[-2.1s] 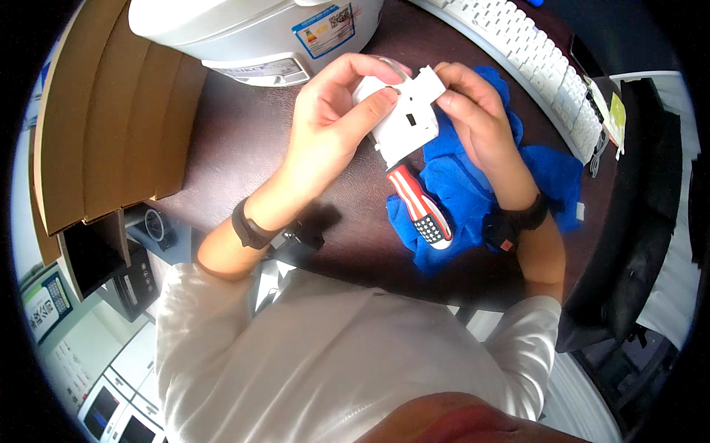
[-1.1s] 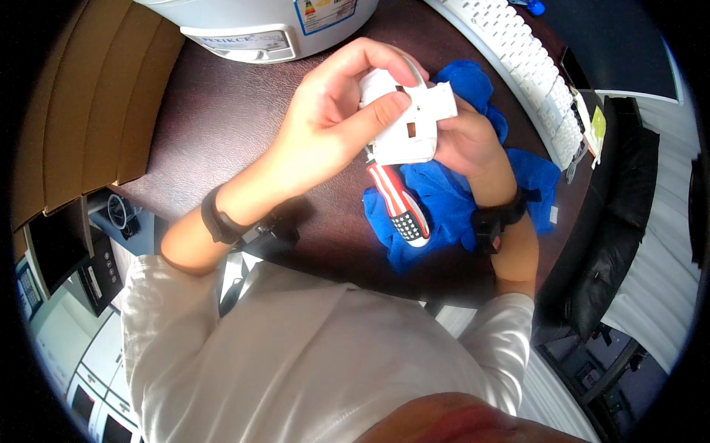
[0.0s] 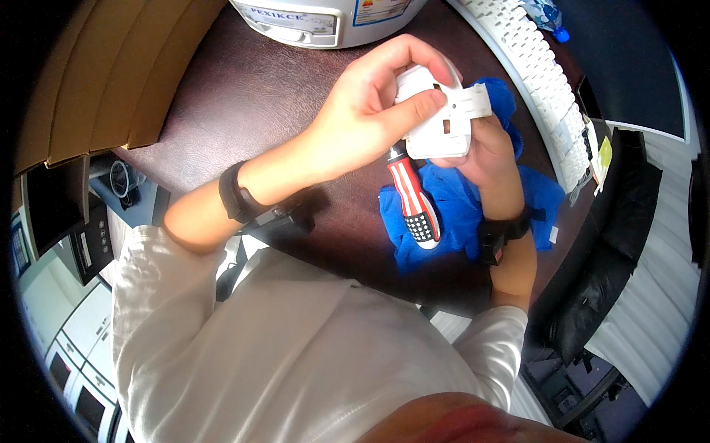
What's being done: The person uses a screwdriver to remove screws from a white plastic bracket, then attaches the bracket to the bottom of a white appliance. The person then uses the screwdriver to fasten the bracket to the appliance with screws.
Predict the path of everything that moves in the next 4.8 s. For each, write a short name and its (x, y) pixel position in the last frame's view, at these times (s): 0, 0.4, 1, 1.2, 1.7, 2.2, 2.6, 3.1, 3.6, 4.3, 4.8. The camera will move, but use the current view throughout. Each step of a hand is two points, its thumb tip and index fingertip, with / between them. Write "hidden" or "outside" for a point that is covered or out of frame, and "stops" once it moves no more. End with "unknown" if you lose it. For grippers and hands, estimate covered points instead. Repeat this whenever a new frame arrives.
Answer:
white plastic bracket: (442, 115) (439, 116) (434, 106) (434, 103) (415, 91) (414, 98) (418, 98) (418, 92) (412, 96) (420, 96) (448, 146)
left hand: (441, 100)/(447, 84) (443, 104)/(452, 84) (439, 96)/(444, 73) (447, 101)/(446, 76) (422, 91)/(440, 71) (416, 90)/(429, 79) (422, 95)/(431, 79) (413, 85)/(422, 69) (414, 87)/(418, 69) (428, 109)/(430, 82) (446, 155)/(448, 124)
right hand: (462, 105)/(431, 100) (461, 103)/(436, 96) (463, 95)/(436, 90) (458, 94)/(436, 92) (439, 102)/(433, 95) (430, 101)/(428, 96) (432, 102)/(442, 102) (435, 99)/(450, 99) (431, 92)/(430, 86) (435, 101)/(441, 88) (433, 161)/(460, 135)

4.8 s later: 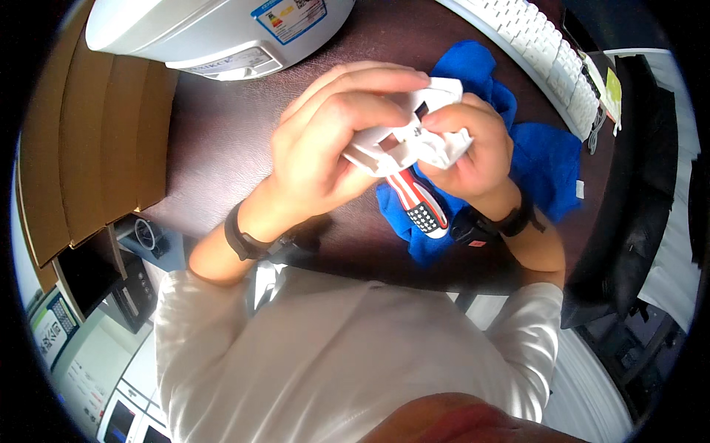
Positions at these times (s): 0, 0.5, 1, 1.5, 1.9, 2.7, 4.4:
white plastic bracket: (410, 132) (393, 52) outside outside outside outside outside
left hand: (415, 141)/(398, 110) (360, 95)/(334, 64) (305, 69)/(264, 34) (299, 90)/(272, 37) (300, 81)/(262, 17) (309, 81)/(272, 22) (286, 63)/(241, 11)
right hand: (400, 152)/(419, 116) (408, 61)/(415, 31) outside outside outside outside outside

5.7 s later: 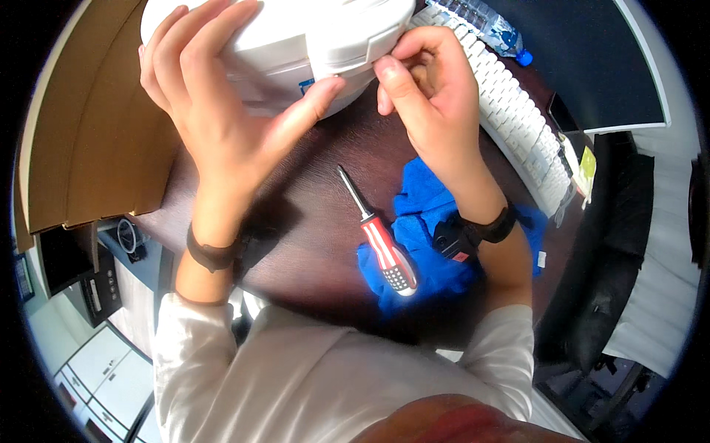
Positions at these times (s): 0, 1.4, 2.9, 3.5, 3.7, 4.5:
white plastic bracket: (366, 61) (366, 52) stops
screwdriver with American flag handle: (379, 239) (379, 239) (385, 239) (419, 233) (471, 180) (465, 167)
left hand: (334, 75)/outside (331, 80)/(257, 2) (350, 61)/outside (350, 64)/outside (339, 66)/outside (334, 64)/outside
right hand: (376, 66)/(392, 56) (368, 66)/(386, 57) (383, 266)/(412, 237) (444, 247)/(460, 230) (493, 223)/(507, 195) (474, 218)/(511, 193)

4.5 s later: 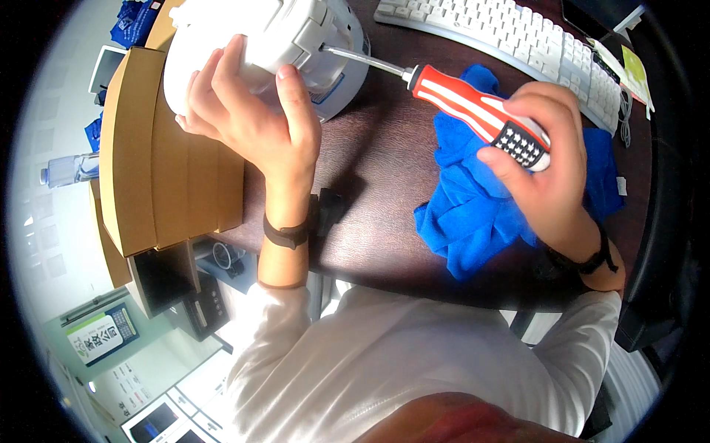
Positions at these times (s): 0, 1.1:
right hand: (490, 145)/(511, 104) (528, 115)/(506, 162)

